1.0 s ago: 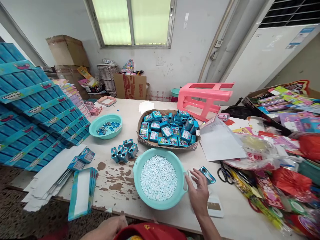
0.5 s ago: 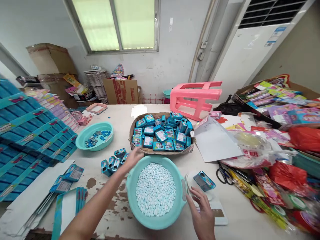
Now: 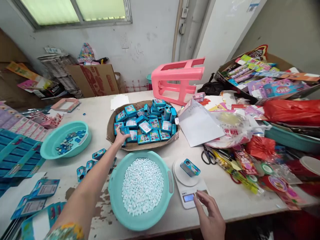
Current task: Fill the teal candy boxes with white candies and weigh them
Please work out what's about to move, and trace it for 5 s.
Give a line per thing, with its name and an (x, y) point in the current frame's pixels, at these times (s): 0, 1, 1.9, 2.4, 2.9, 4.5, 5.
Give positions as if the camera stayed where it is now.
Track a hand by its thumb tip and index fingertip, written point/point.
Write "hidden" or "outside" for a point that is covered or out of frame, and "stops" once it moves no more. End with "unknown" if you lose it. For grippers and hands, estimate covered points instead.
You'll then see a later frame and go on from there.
teal candy box: (125, 132) (164, 207) (165, 196) (144, 194) (144, 195) (162, 179) (152, 180)
left hand: (131, 136)/(120, 127) (164, 225)/(159, 193) (148, 188)/(146, 188) (135, 174)/(135, 173) (135, 172)/(135, 173) (162, 187)/(162, 181) (141, 196)/(141, 196)
right hand: (196, 200)/(197, 195) (172, 204)/(166, 200) (166, 195)/(172, 186) (144, 197)/(145, 188) (143, 196)/(144, 187) (159, 183)/(163, 174) (151, 183)/(154, 176)

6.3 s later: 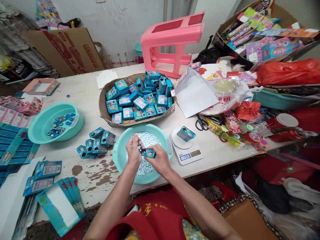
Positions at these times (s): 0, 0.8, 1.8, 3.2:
teal candy box: (148, 153) (163, 160) (218, 157) (211, 164)
left hand: (138, 135)/(140, 142) (138, 136)/(139, 141) (189, 109)/(188, 118) (153, 144)/(152, 145)
right hand: (148, 157)/(146, 149) (160, 166)/(164, 156) (216, 158)/(218, 155) (211, 162)/(215, 159)

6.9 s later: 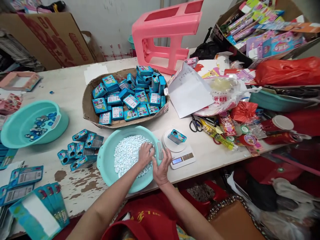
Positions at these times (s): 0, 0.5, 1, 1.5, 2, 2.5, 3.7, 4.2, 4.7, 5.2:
teal candy box: (177, 137) (177, 137) (176, 135) (136, 155) (144, 152) (180, 135) (178, 138) stops
teal candy box: hidden hidden hidden hidden (124, 98) (130, 98) (142, 155) (144, 152) (140, 160) (131, 169)
left hand: (152, 147)/(152, 147) (141, 165)/(139, 166) (133, 148)/(134, 152) (116, 135)/(120, 146) (122, 144)/(123, 151) (135, 107)/(129, 96) (128, 156)/(124, 145) (143, 174)/(142, 170) (124, 156)/(124, 157) (117, 148)/(119, 152)
right hand: (154, 157)/(162, 149) (158, 164)/(163, 155) (175, 137)/(182, 132) (135, 159)/(137, 150) (143, 157)/(147, 148) (179, 137)/(184, 133) (144, 159)/(148, 152) (146, 156)/(152, 148) (139, 162)/(144, 154) (131, 168)/(133, 161)

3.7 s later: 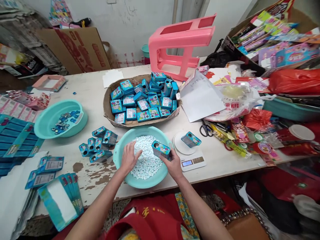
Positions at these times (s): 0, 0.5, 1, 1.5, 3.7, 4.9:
teal candy box: (161, 150) (162, 148) (159, 154) (151, 161) (158, 150) (144, 157)
left hand: (143, 153)/(139, 143) (155, 172)/(154, 168) (142, 151)/(141, 152) (137, 143)/(138, 147) (156, 174)/(154, 171) (134, 141)/(135, 147)
right hand: (160, 155)/(162, 150) (161, 153)/(166, 147) (154, 158)/(159, 151) (147, 163)/(149, 156) (156, 153)/(159, 148) (145, 160)/(146, 154)

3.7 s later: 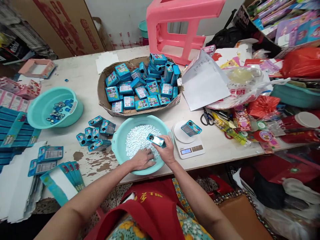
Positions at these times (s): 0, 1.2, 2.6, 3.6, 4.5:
teal candy box: (156, 140) (142, 147) (152, 145) (148, 150) (173, 147)
left hand: (155, 163)/(153, 160) (130, 131)/(132, 137) (137, 138)/(137, 141) (136, 131)/(137, 140) (147, 135)/(146, 140)
right hand: (154, 143)/(157, 137) (143, 150)/(143, 144) (149, 149)/(152, 141) (146, 153)/(147, 145) (165, 153)/(170, 144)

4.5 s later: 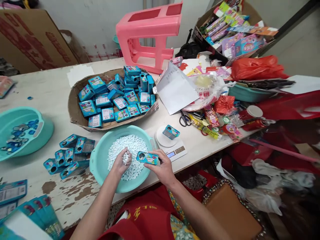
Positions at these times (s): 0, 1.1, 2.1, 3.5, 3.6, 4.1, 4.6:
teal candy box: (171, 132) (171, 132) (133, 151) (78, 174) (74, 176) stops
teal candy box: (147, 158) (197, 139) (186, 143) (196, 142) (196, 141) (166, 135) (167, 135)
left hand: (128, 147)/(127, 152) (131, 138)/(131, 141) (102, 133)/(110, 142) unknown
right hand: (145, 164)/(148, 154) (187, 139)/(204, 134) (130, 155)/(131, 147) (193, 139)/(203, 137) (193, 138)/(202, 137) (165, 135)/(170, 127) (189, 142)/(191, 140)

